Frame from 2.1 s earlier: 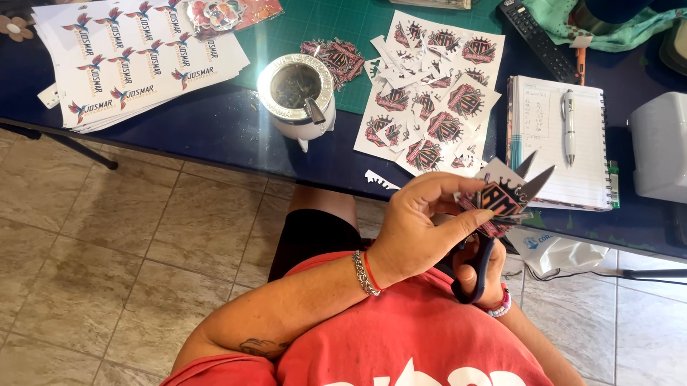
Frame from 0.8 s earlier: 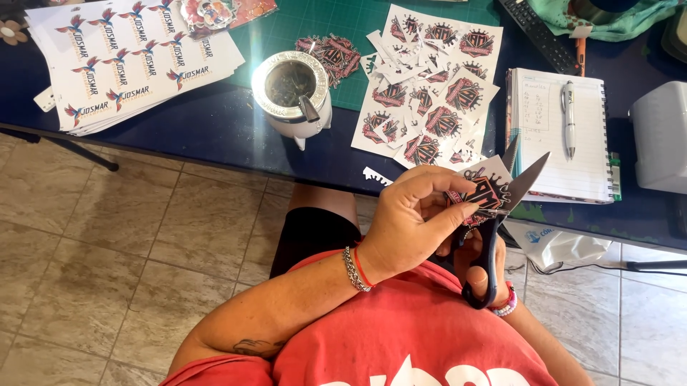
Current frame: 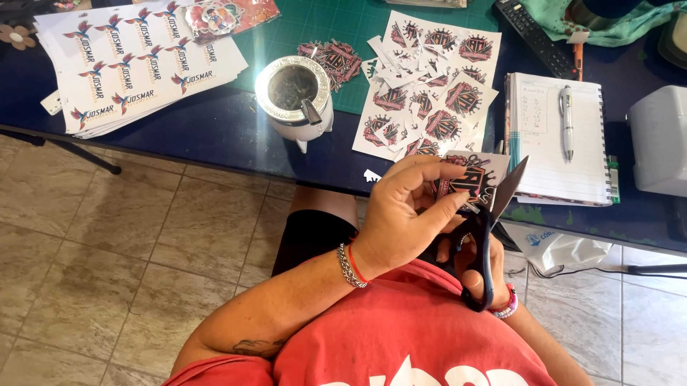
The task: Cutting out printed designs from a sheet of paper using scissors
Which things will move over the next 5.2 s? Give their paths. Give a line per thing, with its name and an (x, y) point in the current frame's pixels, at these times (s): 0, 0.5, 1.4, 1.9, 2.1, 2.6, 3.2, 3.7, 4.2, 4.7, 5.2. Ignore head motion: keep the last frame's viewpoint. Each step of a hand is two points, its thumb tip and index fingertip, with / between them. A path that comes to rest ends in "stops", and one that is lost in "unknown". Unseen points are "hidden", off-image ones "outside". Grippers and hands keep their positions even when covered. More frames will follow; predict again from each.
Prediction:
blue-handled scissors: (484, 220) (482, 223) (474, 222) (469, 222) (464, 221) (460, 223) (461, 224) (467, 220) (473, 221) (477, 222) (481, 220)
paper piece with pink and black crown logo: (470, 182) (469, 180) (470, 170) (476, 166) (480, 165) (483, 169) (483, 173) (481, 169) (482, 168) (482, 175) (478, 176)
left hand: (462, 196)/(457, 167) (464, 199)/(459, 164) (458, 183)/(450, 140) (460, 169)/(458, 142) (461, 165)/(466, 137) (466, 162)/(476, 139) (464, 167)/(475, 144) (466, 173)/(466, 148) (465, 171)/(463, 151) (470, 184)/(461, 163) (470, 189)/(470, 144)
right hand: (471, 284)/(449, 235) (470, 285)/(447, 232) (473, 290)/(439, 235) (470, 288)/(435, 243) (468, 288)/(434, 244) (464, 290)/(431, 248) (464, 288)/(430, 242) (470, 285)/(434, 242) (472, 284)/(438, 239) (476, 288)/(434, 230) (476, 285)/(441, 228)

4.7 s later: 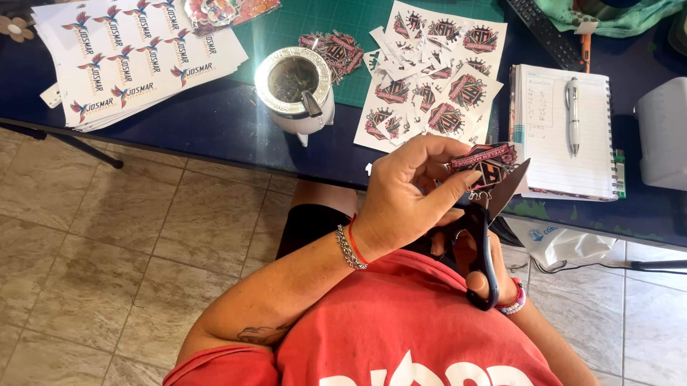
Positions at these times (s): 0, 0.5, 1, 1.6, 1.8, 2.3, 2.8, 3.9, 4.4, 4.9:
blue-handled scissors: (480, 217) (483, 215) (488, 216) (496, 217) (498, 220) (506, 220) (507, 221) (507, 223) stops
paper piece with pink and black crown logo: (485, 169) (481, 170) (484, 172) (491, 181) (497, 185) (507, 192) (509, 196) (508, 205) (520, 209) (531, 212)
left hand: (473, 179)/(464, 157) (473, 183)/(473, 137) (477, 185)/(480, 145) (475, 178)/(478, 144) (477, 178)/(485, 150) (485, 188)/(485, 175) (487, 190)/(486, 180) (485, 195)/(488, 181) (496, 209)/(492, 195) (506, 217)/(498, 210)
right hand: (478, 284)/(436, 225) (478, 281)/(443, 223) (481, 280)/(446, 232) (483, 280)/(449, 224) (483, 279)/(453, 226) (486, 281)/(459, 226) (483, 276)/(459, 230) (479, 275)/(468, 220) (480, 277)/(475, 224) (477, 274)/(478, 225)

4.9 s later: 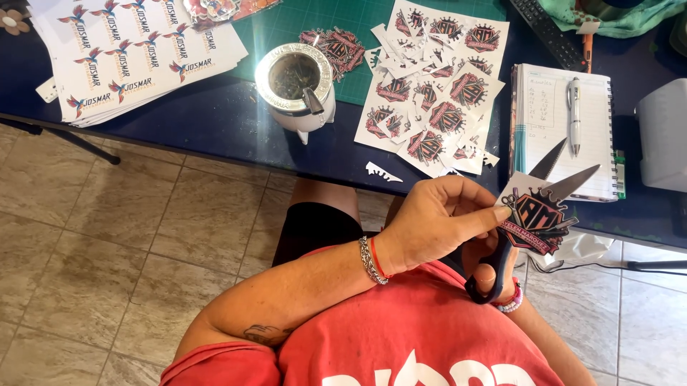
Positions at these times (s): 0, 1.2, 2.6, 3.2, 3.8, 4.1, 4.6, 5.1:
blue-handled scissors: (514, 225) (505, 222) (499, 186) (498, 144) (497, 144) (501, 144) (506, 133) (504, 135)
paper piece with pink and black crown logo: (534, 213) (501, 195) (403, 135) (397, 146) stops
white mate cup with metal rim and straw: (295, 86) (295, 86) (295, 86) (295, 86) (297, 95) (382, 143) (496, 271) (503, 275)
left hand: (509, 218)/(501, 211) (494, 196)/(481, 171) (404, 142)/(405, 124) (325, 147)/(231, 72) (332, 136)/(271, 69) (407, 223)/(378, 93) (470, 346)/(454, 197) (480, 336)/(448, 206)
right hand: (478, 274)/(479, 225) (476, 276)/(475, 231) (489, 214)/(471, 191) (476, 170)/(466, 179) (475, 170)/(463, 181) (478, 169)/(472, 157) stops

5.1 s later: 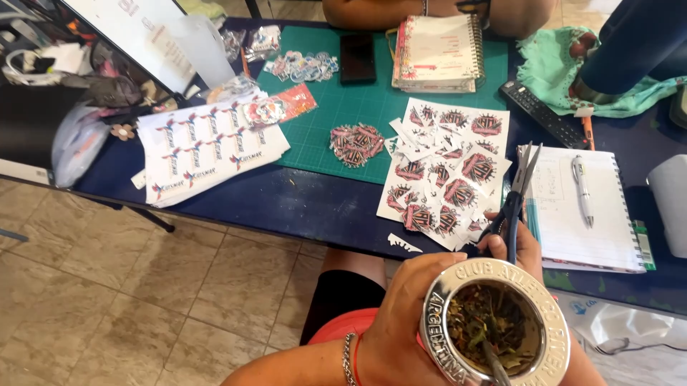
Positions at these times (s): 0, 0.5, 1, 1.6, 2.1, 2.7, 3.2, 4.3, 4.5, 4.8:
white mate cup with metal rim and straw: (495, 324) (475, 317) (448, 316) (459, 321) (469, 319) (479, 305) (481, 318) (472, 319) (463, 312) (465, 310)
left hand: (484, 380)/(449, 267) (469, 377)/(423, 263) outside/(399, 265) (466, 384)/(417, 264) outside/(426, 261) (488, 359)/(437, 245) (480, 376)/(439, 261) (466, 382)/(433, 264) (470, 377)/(424, 259) (469, 374)/(427, 254)
right hand: (492, 236)/(488, 219) (491, 237)/(488, 219) (492, 236)/(488, 221) (493, 235)/(488, 219) (488, 234)/(485, 216) (492, 228)/(501, 212) (491, 235)/(487, 218) stops

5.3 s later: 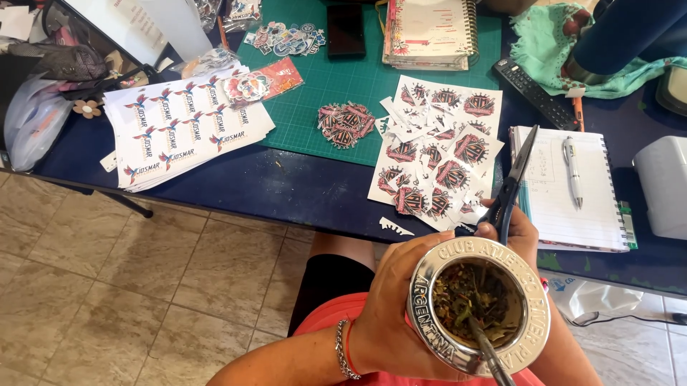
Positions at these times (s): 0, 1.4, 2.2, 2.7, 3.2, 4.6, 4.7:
blue-handled scissors: (510, 188) (493, 201) (496, 213) (482, 222) (481, 232) (500, 217) (499, 218)
white mate cup with metal rim and straw: (479, 306) (376, 230) hidden hidden (319, 176) (323, 168) (325, 168)
left hand: (480, 372)/(438, 248) (405, 285)/(348, 192) unknown
right hand: (481, 224)/(482, 207) (468, 230)/(475, 211) (461, 217)/(485, 198) (475, 218)/(460, 227) (448, 250)/(467, 228) (464, 232)/(488, 216) (465, 232)/(487, 215)

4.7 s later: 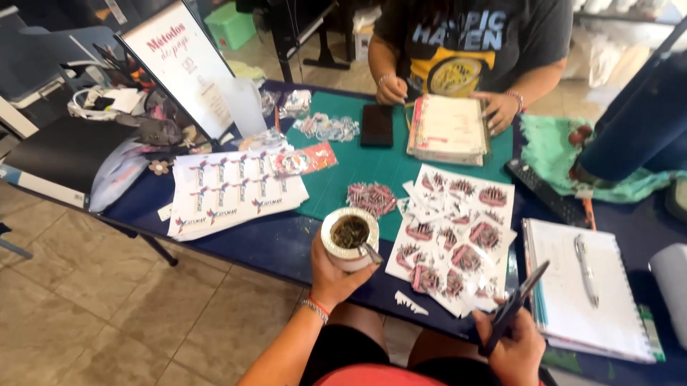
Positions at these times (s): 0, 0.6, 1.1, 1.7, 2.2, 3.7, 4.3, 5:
blue-handled scissors: (513, 306) (518, 311) (514, 306) (522, 321) (510, 309) (510, 300) (504, 305) (506, 308)

